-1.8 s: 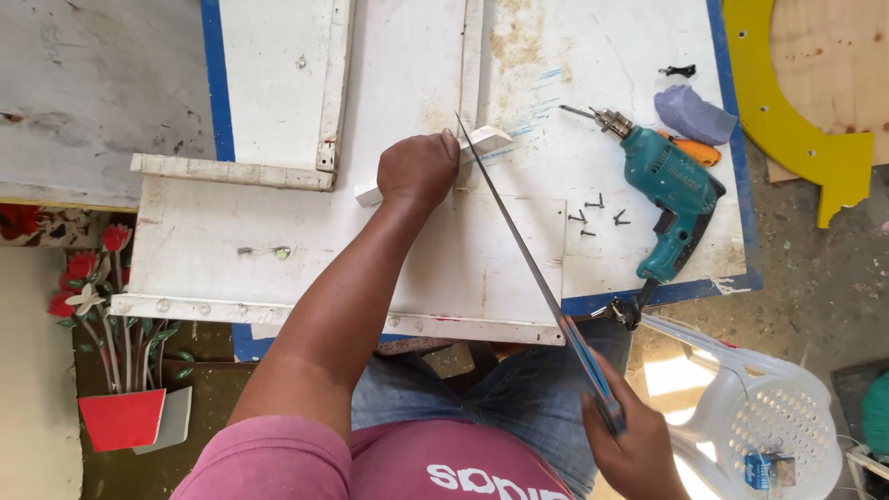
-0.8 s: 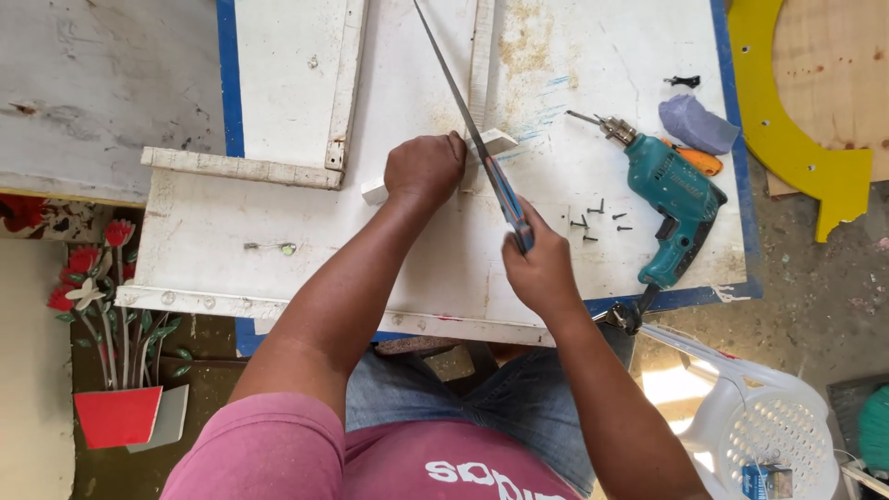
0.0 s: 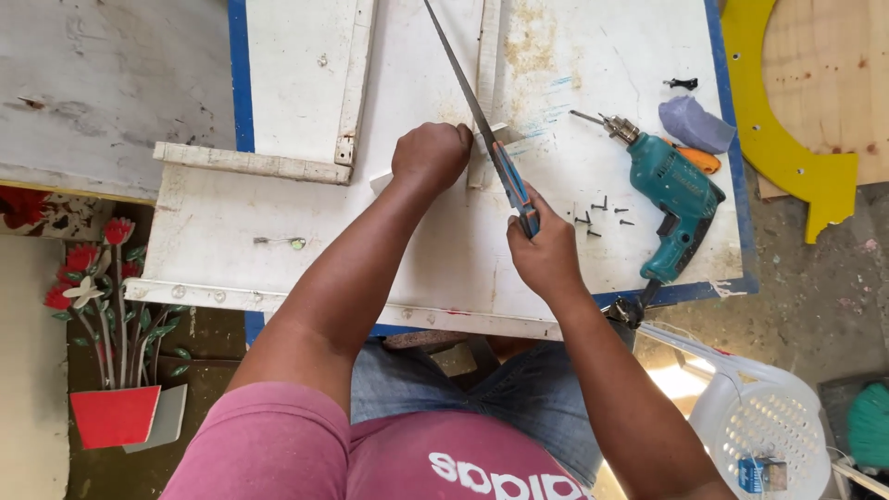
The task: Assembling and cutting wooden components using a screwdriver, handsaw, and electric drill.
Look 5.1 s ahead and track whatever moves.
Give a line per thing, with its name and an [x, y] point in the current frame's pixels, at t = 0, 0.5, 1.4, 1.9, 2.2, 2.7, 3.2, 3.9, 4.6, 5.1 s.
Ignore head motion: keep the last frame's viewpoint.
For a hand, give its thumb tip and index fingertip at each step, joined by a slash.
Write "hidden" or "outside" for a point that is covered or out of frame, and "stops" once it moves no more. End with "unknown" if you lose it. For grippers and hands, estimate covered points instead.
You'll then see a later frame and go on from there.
handsaw with blue handle: [486, 135] [495, 135] [540, 241] [557, 292] [514, 190] [547, 267] [532, 234] [525, 231] [518, 216] [549, 284]
right hand: [514, 226]/[516, 188] [524, 223]/[526, 184] [564, 328]/[571, 284] [581, 382]/[593, 333] [534, 269]/[538, 233] [570, 356]/[573, 316] [555, 313]/[562, 279] [549, 313]/[558, 271] [545, 301]/[551, 267] [574, 370]/[582, 321]

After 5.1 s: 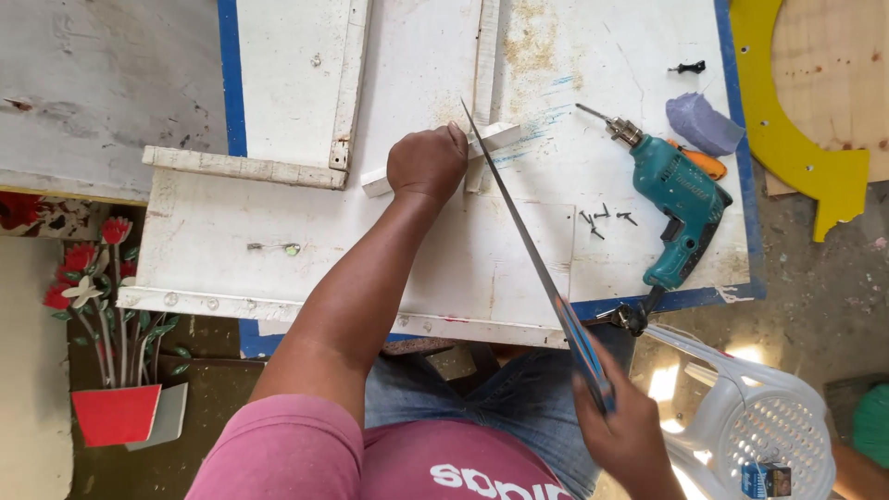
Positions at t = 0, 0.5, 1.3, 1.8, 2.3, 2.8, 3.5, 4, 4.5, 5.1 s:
handsaw with blue handle: [551, 292] [558, 301] [494, 130] [526, 206] [496, 135] [556, 267] [534, 228] [487, 122] [487, 116] [571, 297]
left hand: [452, 127]/[447, 161] [453, 126]/[450, 164] [470, 115]/[459, 148] [484, 127]/[467, 150] [484, 129]/[466, 153] [482, 131]/[467, 154] [481, 128]/[466, 150] [478, 127]/[466, 152] [473, 122]/[461, 140] [472, 120]/[462, 142]
right hand: [577, 381]/[586, 330] [586, 394]/[595, 348] [527, 229]/[531, 189] [547, 291]/[553, 251] [517, 225]/[523, 185] [580, 357]/[590, 320] [555, 313]/[563, 269] [525, 218]/[525, 178] [517, 209]/[522, 168] [595, 386]/[607, 339]

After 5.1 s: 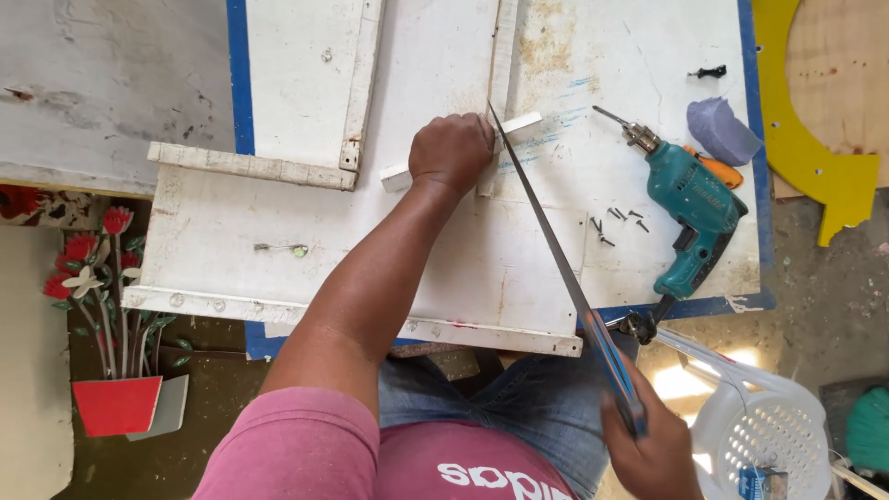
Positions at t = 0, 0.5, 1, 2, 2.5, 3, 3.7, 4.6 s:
handsaw with blue handle: [581, 304] [555, 250] [509, 142] [541, 211] [511, 138] [708, 231] [705, 348] [619, 270]
short white wooden strip: [458, 153] [457, 148] [456, 150] [451, 149] [438, 152] [439, 157] [466, 115] [463, 99]
left hand: [484, 120]/[472, 142] [483, 121]/[469, 142] [480, 122]/[466, 141] [469, 116]/[464, 142] [474, 116]/[466, 141] [498, 152]/[503, 129] [501, 105]/[484, 113] [495, 92]/[482, 33]
right hand: [604, 396]/[616, 348] [577, 341]/[583, 299] [530, 239]/[537, 196] [562, 304]/[569, 262] [532, 233]/[536, 195] [676, 333]/[687, 312] [670, 442]/[671, 429] [603, 358]/[624, 323]

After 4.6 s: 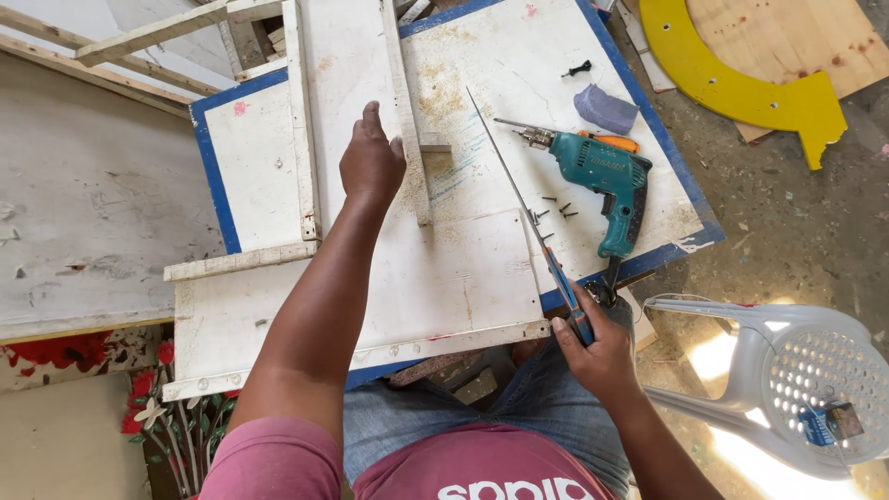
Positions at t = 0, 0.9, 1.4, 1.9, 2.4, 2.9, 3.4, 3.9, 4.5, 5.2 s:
handsaw with blue handle: [539, 242] [502, 169] [500, 169] [498, 131] [487, 37] [491, 69] stops
short white wooden strip: [375, 156] [295, 412] [360, 331] [373, 334] [368, 351] [374, 334] [454, 226] [464, 224] stops
left hand: [396, 142]/[371, 106] [286, 360]/[284, 337] [298, 307]/[299, 294] [320, 331]/[333, 324] [299, 335]/[332, 337] [313, 319]/[339, 321] [427, 250]/[401, 213] [424, 239]/[410, 224] [429, 243]/[415, 225] [425, 228]/[415, 226]
right hand: [560, 322]/[570, 286] [503, 271]/[497, 251] [519, 242]/[528, 206] [523, 183]/[523, 149] [515, 99]/[509, 73] [462, 202]/[463, 176] [481, 234]/[474, 208] [497, 230]/[506, 201] [507, 220]/[513, 200] [511, 198]/[516, 190]

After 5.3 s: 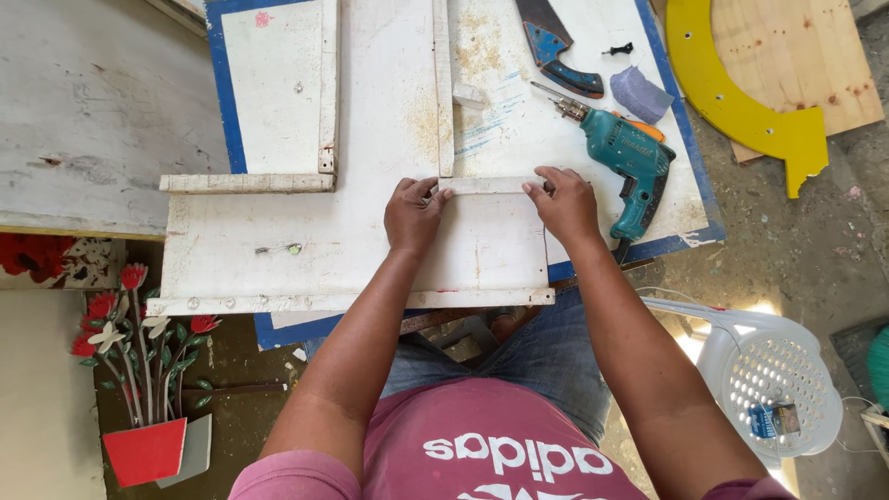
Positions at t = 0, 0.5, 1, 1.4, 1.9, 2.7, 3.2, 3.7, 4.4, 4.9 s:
right hand: [531, 181]/[539, 169] [525, 194]/[546, 171] [529, 192]/[545, 165] [527, 194]/[541, 167] [537, 195]/[549, 160] [535, 192]/[535, 166] [537, 192]/[541, 167] [536, 191]/[537, 169] [523, 180]/[519, 166] [506, 190]/[503, 169]

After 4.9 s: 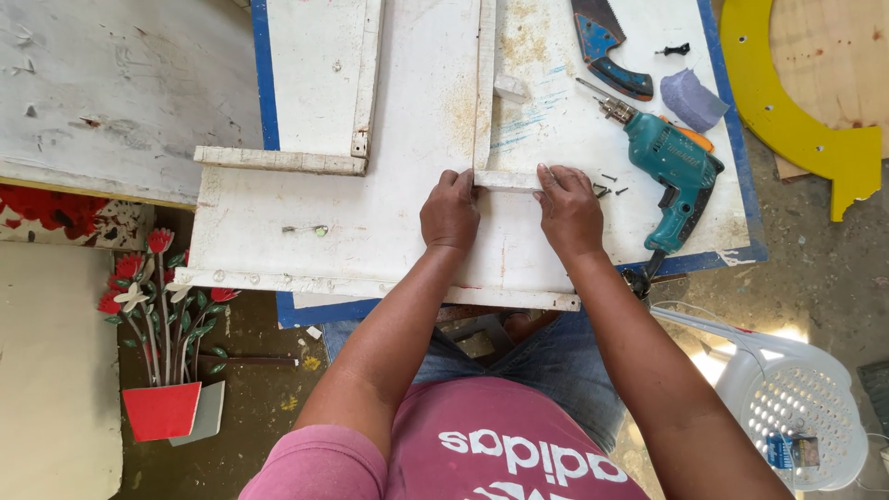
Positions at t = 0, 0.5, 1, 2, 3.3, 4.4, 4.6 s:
left hand: [476, 192]/[469, 177] [476, 192]/[471, 161] [474, 189]/[464, 159] [474, 190]/[471, 164] [477, 179]/[484, 176] [502, 187]/[511, 178] [501, 187]/[508, 181]
right hand: [539, 191]/[539, 168] [540, 191]/[538, 170] [541, 189]/[539, 170] [543, 188]/[541, 169] [579, 179]/[579, 149] [589, 305]/[593, 286] [580, 323]/[587, 309]

